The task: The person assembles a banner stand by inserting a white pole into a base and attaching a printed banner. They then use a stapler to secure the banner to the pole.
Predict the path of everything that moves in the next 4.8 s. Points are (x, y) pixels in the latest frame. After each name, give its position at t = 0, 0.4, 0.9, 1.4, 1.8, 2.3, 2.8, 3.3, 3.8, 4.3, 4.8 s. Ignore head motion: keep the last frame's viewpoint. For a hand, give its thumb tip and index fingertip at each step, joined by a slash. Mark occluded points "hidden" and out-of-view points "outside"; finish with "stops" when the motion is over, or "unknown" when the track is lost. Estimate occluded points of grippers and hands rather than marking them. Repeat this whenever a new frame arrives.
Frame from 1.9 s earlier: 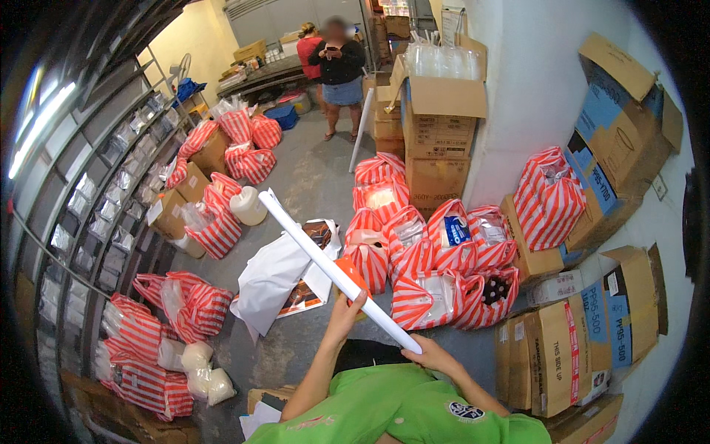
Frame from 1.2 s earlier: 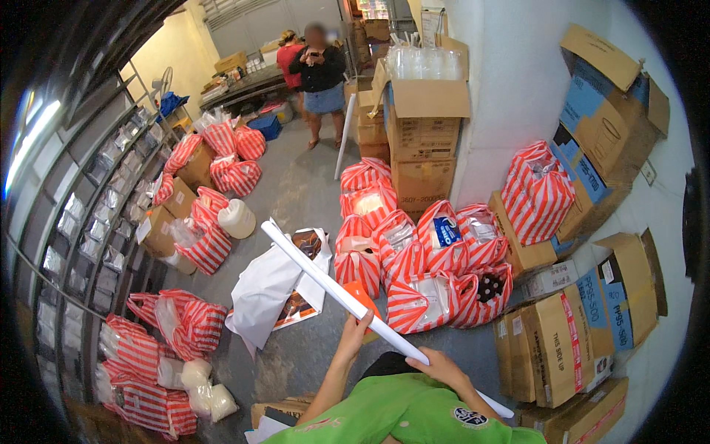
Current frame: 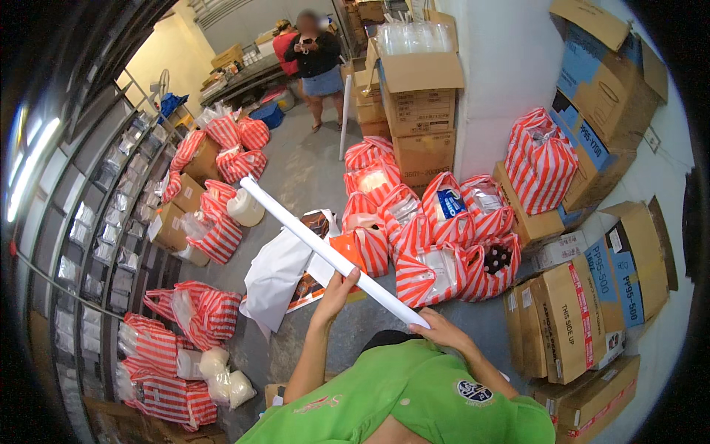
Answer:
rolled white banner: (366, 285) (368, 274) (370, 267) (434, 219) (424, 232) (415, 244) (413, 245) (409, 239) (396, 237) (381, 235) (366, 251)
orange tape dispenser: (347, 251) (352, 244) (356, 236) (362, 267) (383, 294) (390, 300) (388, 302) (377, 301) (367, 300) (355, 282) (348, 222)
left hand: (356, 267)/(357, 265) (361, 262)/(364, 259) (362, 257)/(368, 257) (359, 281)/(353, 256) (373, 289)/(371, 273) (385, 296)/(385, 282) (384, 299)/(385, 286) (372, 297)/(374, 285) (362, 296)/(364, 285) (348, 283)/(350, 273) (340, 238)/(359, 235)
right hand: (408, 325)/(412, 319) (409, 325)/(411, 313) (406, 324)/(411, 313) (435, 270)/(438, 265) (434, 265)/(431, 265) (430, 270)/(428, 272) (428, 273)/(426, 274) (418, 285)/(420, 261) (410, 276)/(414, 251) (405, 285)/(405, 266) (390, 289)/(385, 269)

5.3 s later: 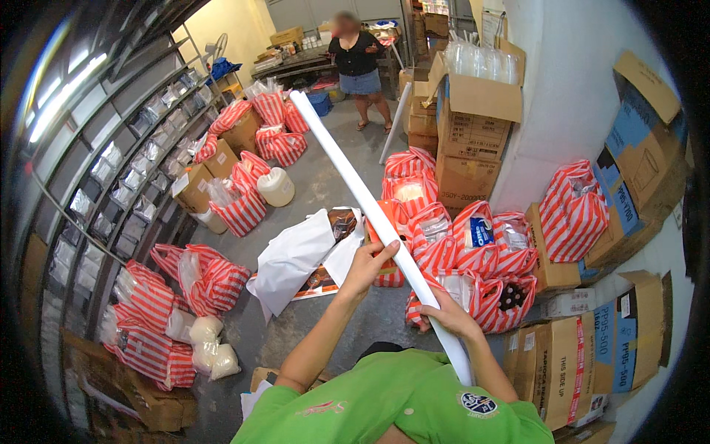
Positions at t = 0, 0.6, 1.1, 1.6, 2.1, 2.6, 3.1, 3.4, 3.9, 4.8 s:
rolled white banner: (390, 239) (393, 236) (382, 231) (397, 232) (395, 237) (402, 246) (402, 241) (461, 237) (455, 243) (449, 265)
orange tape dispenser: (384, 220) (388, 212) (370, 198) (387, 195) (388, 201) (403, 213) (398, 210) (392, 247) (398, 270) (394, 266)
left hand: (397, 245)/(400, 251) (403, 246)/(404, 250) (387, 236)/(387, 235) (406, 234)/(410, 237) (400, 241)/(402, 243) (409, 250)/(415, 248) (386, 243)/(395, 246) (382, 253)/(369, 216) (395, 277)/(394, 249) (390, 274)/(389, 253)
right hand: (417, 306)/(419, 299) (425, 322)/(430, 310) (467, 335)/(473, 330) (436, 317)/(443, 304) (417, 317)/(416, 311) (421, 322)/(421, 313) (427, 319)/(427, 307) (476, 279)/(470, 267) (466, 255)/(454, 251) (457, 252)/(444, 253)

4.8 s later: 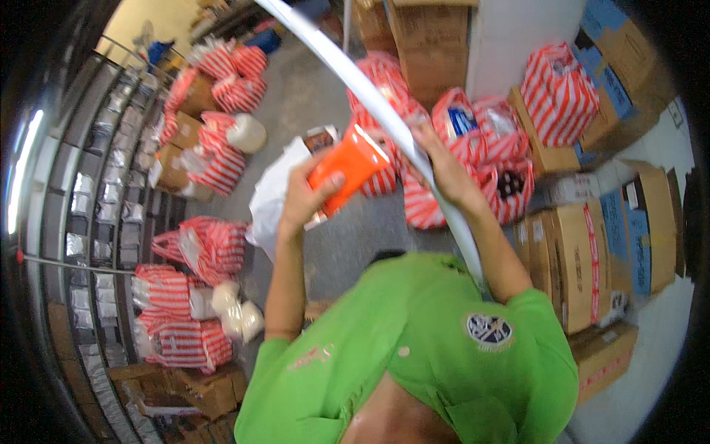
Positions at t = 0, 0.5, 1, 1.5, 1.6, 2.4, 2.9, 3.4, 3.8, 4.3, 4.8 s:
rolled white banner: (413, 153) (379, 152) (356, 169) (337, 167) (338, 166) (294, 166) (246, 172) (174, 158) (178, 149) (166, 156) (160, 173)
orange tape dispenser: (348, 169) (340, 194) (326, 202) (313, 205) (312, 203) (274, 204) (231, 214) (164, 215) (169, 210) (157, 214) (157, 230)
left hand: (343, 178)/(342, 156) (336, 212)/(336, 169) (325, 215)/(320, 178) (311, 217)/(306, 181) (309, 217)/(305, 182) (271, 216)/(272, 186) (231, 228)/(225, 199) (164, 233)/(156, 194) (170, 238)/(163, 186) (160, 244)/(149, 191) (160, 251)/(147, 205)
right hand: (417, 135)/(405, 141) (390, 140)/(378, 148) (367, 152)/(365, 168) (343, 174)/(349, 174) (341, 173)/(348, 172) (300, 172)/(305, 176) (255, 185)/(258, 185) (192, 184)/(190, 172) (193, 180)/(192, 171) (186, 183)/(188, 173) (183, 197)/(183, 194)

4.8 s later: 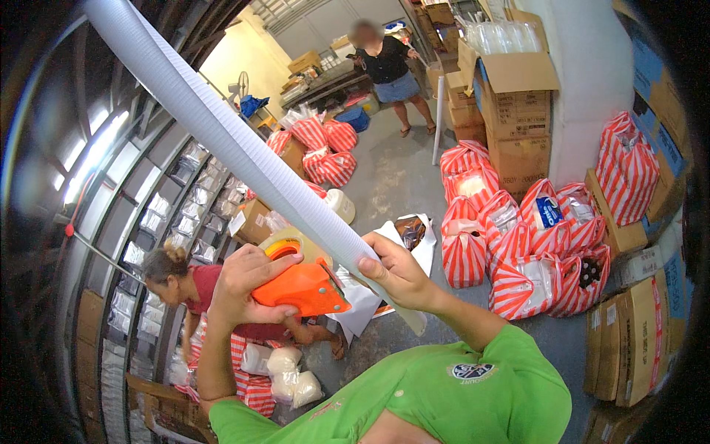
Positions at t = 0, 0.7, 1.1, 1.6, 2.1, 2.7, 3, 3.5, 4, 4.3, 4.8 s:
rolled white banner: (327, 228) (352, 231) (369, 223) (368, 225) (365, 228) (379, 250) (379, 244) (381, 238) (389, 223) (400, 218) (396, 215)
orange tape dispenser: (301, 287) (304, 272) (323, 265) (324, 266) (325, 268) (330, 264) (334, 263) (329, 264) (334, 255) (352, 258) (344, 258)
left hand: (296, 310)/(295, 257) (298, 292)/(301, 250) (315, 284)/(317, 245) (317, 281)/(320, 247) (318, 284)/(320, 250) (324, 279)/(330, 240) (327, 275)/(335, 241) (323, 278)/(326, 242) (328, 268)/(330, 231) (347, 271)/(348, 242) (341, 271)/(347, 237)
right hand: (360, 262)/(346, 257) (354, 277)/(354, 251) (365, 264)/(359, 249) (389, 242)/(379, 248) (380, 252)/(380, 249) (375, 259)/(382, 256) (378, 252)/(380, 250) (379, 250)/(377, 250) (392, 244)/(388, 249) (394, 237)/(399, 240) (394, 239)/(397, 241)

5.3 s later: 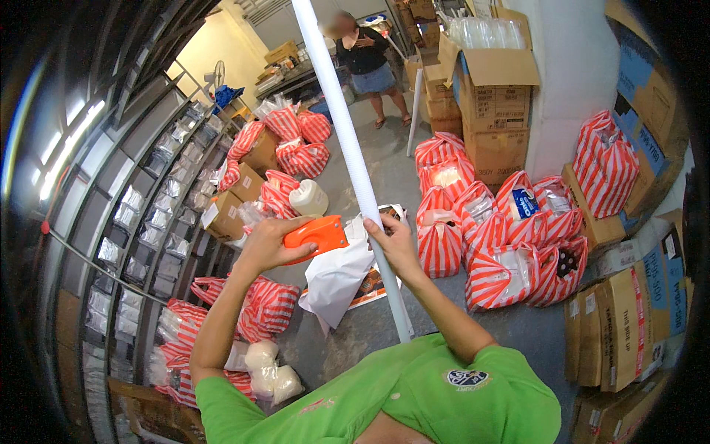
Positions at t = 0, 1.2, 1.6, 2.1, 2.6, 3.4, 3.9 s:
rolled white banner: (366, 202) (374, 215) (373, 208) (356, 208) (354, 203) (374, 206) (430, 201)
orange tape dispenser: (316, 235) (337, 242) (327, 244) (312, 250) (336, 229) (373, 350) (388, 395)
left hand: (313, 248)/(312, 221) (333, 252)/(328, 227) (320, 261)/(319, 230) (308, 263)/(307, 232) (345, 238)/(331, 218) (374, 345)/(371, 349) (397, 394)/(383, 399)
right hand: (367, 222)/(368, 226) (375, 226)/(375, 225) (366, 224)/(373, 219) (353, 221)/(364, 214) (351, 217)/(364, 208) (371, 233)/(374, 209) (401, 184)/(391, 167)

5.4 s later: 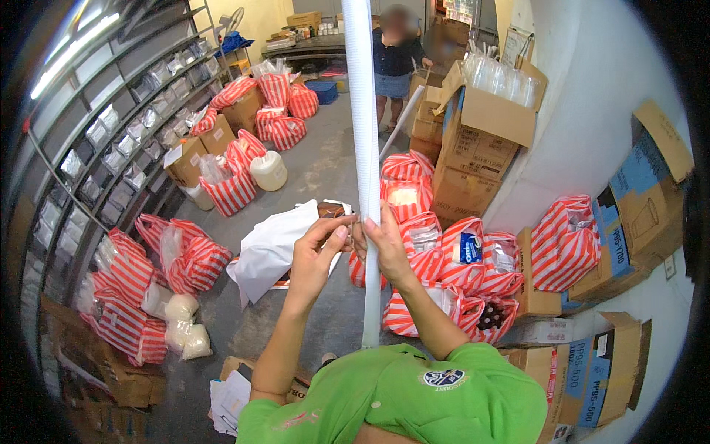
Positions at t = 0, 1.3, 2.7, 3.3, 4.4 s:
rolled white banner: (369, 200) (406, 218) (398, 239) (391, 245) (365, 274)
left hand: (341, 226)/(351, 220) (379, 246)/(375, 240) (381, 243)/(378, 232) (382, 269)/(371, 239) (355, 297)/(348, 288)
right hand: (364, 220)/(360, 215) (394, 227)/(396, 222) (441, 166)/(439, 197) (422, 184)/(415, 210) (512, 165)/(512, 169)

